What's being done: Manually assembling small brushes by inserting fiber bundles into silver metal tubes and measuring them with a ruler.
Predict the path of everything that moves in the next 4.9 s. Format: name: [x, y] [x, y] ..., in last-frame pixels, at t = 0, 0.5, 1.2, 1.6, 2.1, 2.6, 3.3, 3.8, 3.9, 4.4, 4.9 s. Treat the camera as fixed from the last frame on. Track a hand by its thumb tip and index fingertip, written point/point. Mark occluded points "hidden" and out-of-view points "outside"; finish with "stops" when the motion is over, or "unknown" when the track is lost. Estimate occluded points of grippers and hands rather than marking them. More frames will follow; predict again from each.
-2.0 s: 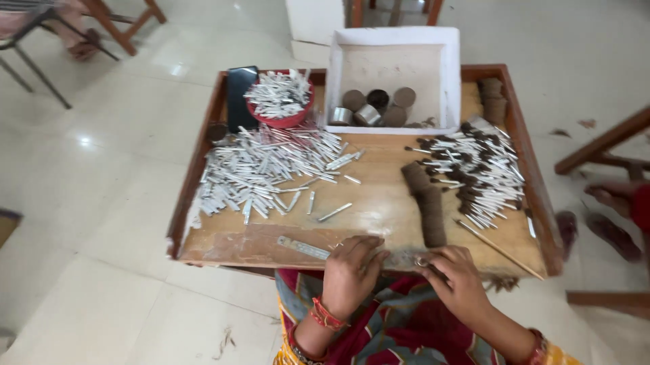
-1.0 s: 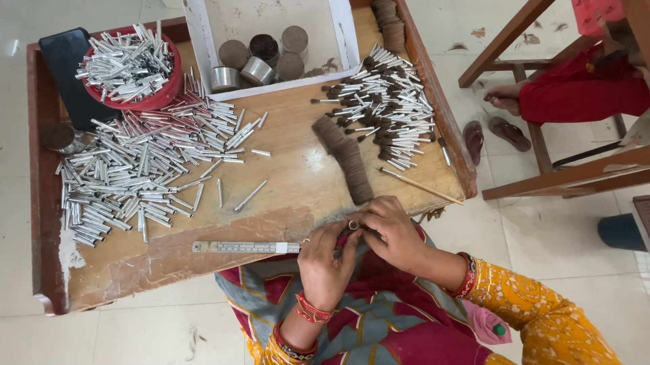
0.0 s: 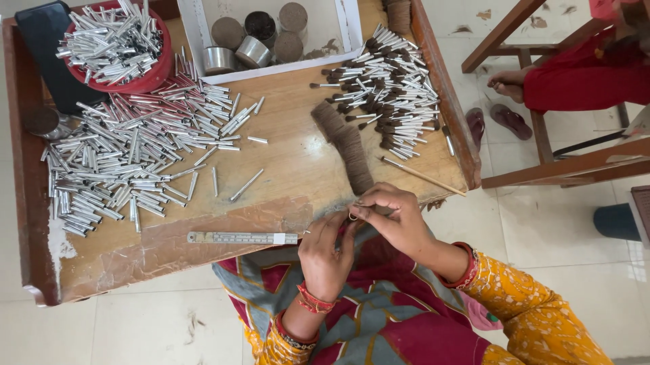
short silver metal tube: [258, 140] [258, 140] [258, 140] [258, 140] [258, 140] [296, 182] [359, 251] [358, 256] [355, 253] stops
small brown fiber bundle: [353, 212] [373, 240] [368, 245] [373, 257] [371, 250] [370, 252] [368, 254] [367, 258] [365, 256] [366, 251] [373, 252]
left hand: [350, 225]/[343, 213] [355, 247]/[366, 247] [356, 250]/[357, 251] [363, 257]/[361, 256] [338, 241]/[340, 238] [268, 146]/[261, 140] [350, 247]/[348, 244] [350, 250]/[348, 248] [348, 249]/[344, 247] [348, 247]/[343, 245] [345, 251]/[339, 245]
right hand: [357, 215]/[354, 209] [377, 245]/[369, 237] [391, 255]/[385, 248] [375, 267]/[365, 250] [378, 258]/[370, 248] [387, 249]/[376, 240] [377, 256]/[374, 248] [374, 260]/[368, 247] [372, 258]/[366, 247] [367, 259]/[359, 242] [367, 269]/[363, 220]

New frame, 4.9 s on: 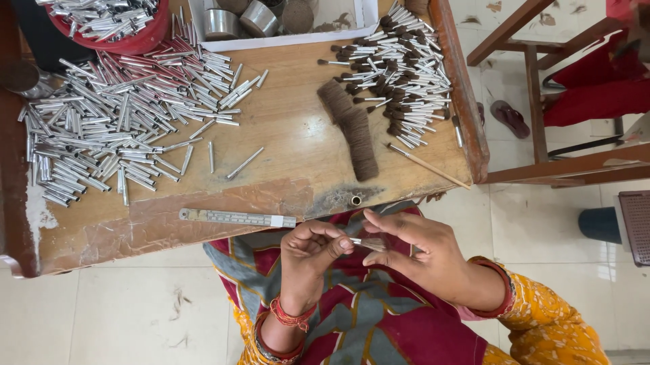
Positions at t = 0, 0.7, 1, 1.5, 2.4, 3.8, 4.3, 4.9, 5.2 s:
short silver metal tube: [353, 241] [356, 244] [352, 241] [350, 242] [328, 210] [365, 222] [363, 223] [355, 230] [321, 227]
small brown fiber bundle: [374, 244] [367, 247] [366, 242] [358, 233] [345, 215] hidden hidden [351, 220] [309, 225]
left hand: [345, 242]/[339, 235] [348, 243]/[344, 238] [344, 243]/[338, 236] [345, 243]/[340, 240] [327, 213]/[325, 206] [365, 235]/[359, 226] [365, 236]/[360, 227] [362, 271]/[365, 258] [301, 242]/[290, 234]
right hand: [368, 262]/[368, 211] [372, 255]/[365, 240] [367, 262]/[370, 230] [366, 265]/[366, 229] [397, 234]/[378, 218] [369, 225]/[369, 217] [370, 223]/[369, 220] [360, 235]/[361, 231] [331, 234]/[323, 223]

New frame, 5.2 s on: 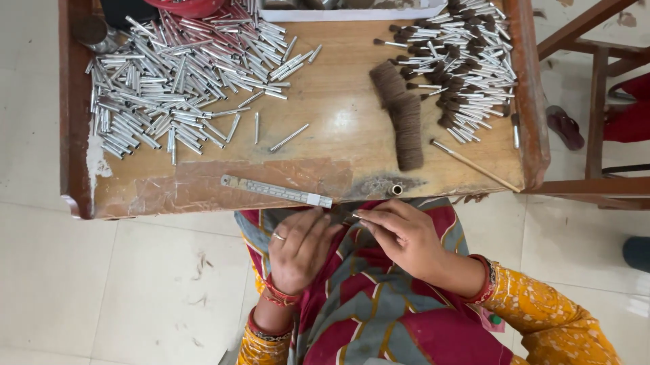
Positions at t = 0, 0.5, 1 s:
short silver metal tube: [360, 216] [340, 208] [338, 207]
small brown fiber bundle: [346, 212] [328, 206] [326, 205]
left hand: [336, 228]/[328, 218] [307, 215]/[304, 196] [309, 217]/[306, 197]
right hand: [367, 225]/[362, 212] [350, 218]/[342, 206] [346, 219]/[341, 211]

